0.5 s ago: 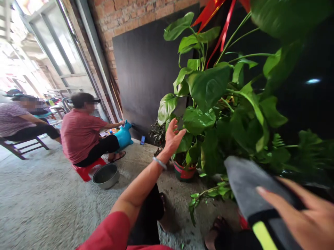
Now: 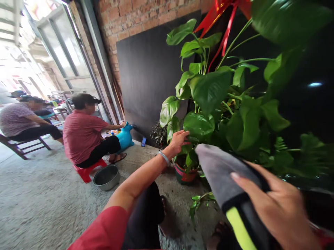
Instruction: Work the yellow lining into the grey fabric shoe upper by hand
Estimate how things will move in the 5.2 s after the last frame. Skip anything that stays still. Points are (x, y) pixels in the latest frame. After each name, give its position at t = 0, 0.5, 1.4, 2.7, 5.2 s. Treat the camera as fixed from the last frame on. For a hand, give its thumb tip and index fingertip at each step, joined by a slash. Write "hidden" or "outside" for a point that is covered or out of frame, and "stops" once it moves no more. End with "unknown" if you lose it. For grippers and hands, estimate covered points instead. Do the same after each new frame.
grey and yellow cloth: (236, 196) (204, 156) (207, 199) (203, 193) (211, 201)
left hand: (192, 130)/(188, 134) (198, 139)/(201, 143) (205, 132)/(204, 134) (183, 155)/(180, 157) (188, 161)/(188, 164)
right hand: (235, 165)/(235, 158) (199, 152)/(206, 148) (205, 191)/(209, 184) (203, 180)/(205, 176) (209, 180)/(212, 180)

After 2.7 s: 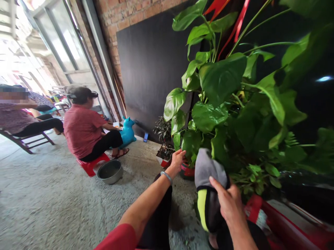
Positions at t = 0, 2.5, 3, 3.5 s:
grey and yellow cloth: (210, 189) (218, 197) (200, 202) (191, 173)
left hand: (189, 150)/(185, 153) (193, 156)/(192, 160) unknown
right hand: (211, 175)/(212, 172) (216, 175)/(218, 176) (201, 188)/(201, 187) (188, 192)/(182, 185)

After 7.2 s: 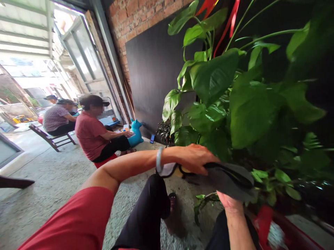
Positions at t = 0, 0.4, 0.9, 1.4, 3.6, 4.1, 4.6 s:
grey and yellow cloth: (219, 178) (173, 158) (179, 178) (184, 180) (235, 111) (192, 166) (195, 165)
left hand: (207, 167)/(217, 163) (170, 155)/(178, 151) (176, 170)/(181, 171) (179, 177)/(186, 176) (225, 116)/(230, 106) (189, 165)/(196, 160) (195, 161)/(201, 158)
right hand: (222, 175)/(223, 174) (217, 176)/(221, 175) (226, 175)/(229, 171) (225, 174)/(228, 173) (230, 153)/(237, 156) (274, 151)/(288, 155) (228, 152)/(226, 153)

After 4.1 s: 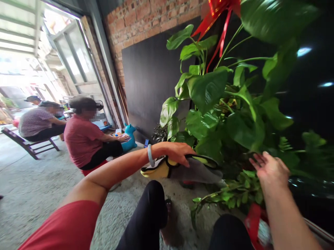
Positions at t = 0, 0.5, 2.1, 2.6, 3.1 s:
grey and yellow cloth: (190, 169) (194, 167) (214, 134) (184, 141) (175, 159)
left hand: (188, 168)/(194, 163) (195, 164)/(200, 161) (206, 135)/(214, 125) (181, 138)/(188, 131) (173, 159)/(180, 153)
right hand: (259, 154)/(269, 157) (221, 155)/(219, 156) (237, 165)/(241, 163) unknown

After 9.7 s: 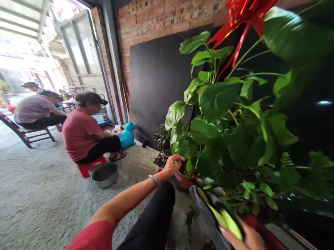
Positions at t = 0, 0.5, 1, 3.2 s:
grey and yellow cloth: (217, 217) (233, 186) (226, 185) (322, 143)
left hand: (181, 164)/(185, 161) (197, 142)/(200, 134) (187, 146)/(191, 139) (237, 151)/(228, 160)
right hand: (227, 222)/(222, 214) (236, 170)/(234, 166) (229, 173)/(227, 168) (290, 151)/(319, 141)

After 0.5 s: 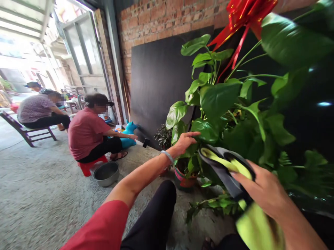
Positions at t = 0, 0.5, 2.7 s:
grey and yellow cloth: (232, 182) (226, 180) (315, 140)
left hand: (197, 141)/(201, 133) (188, 145)/(192, 138) (236, 149)/(228, 157)
right hand: (235, 167)/(233, 163) (229, 169)/(227, 165) (286, 147)/(314, 138)

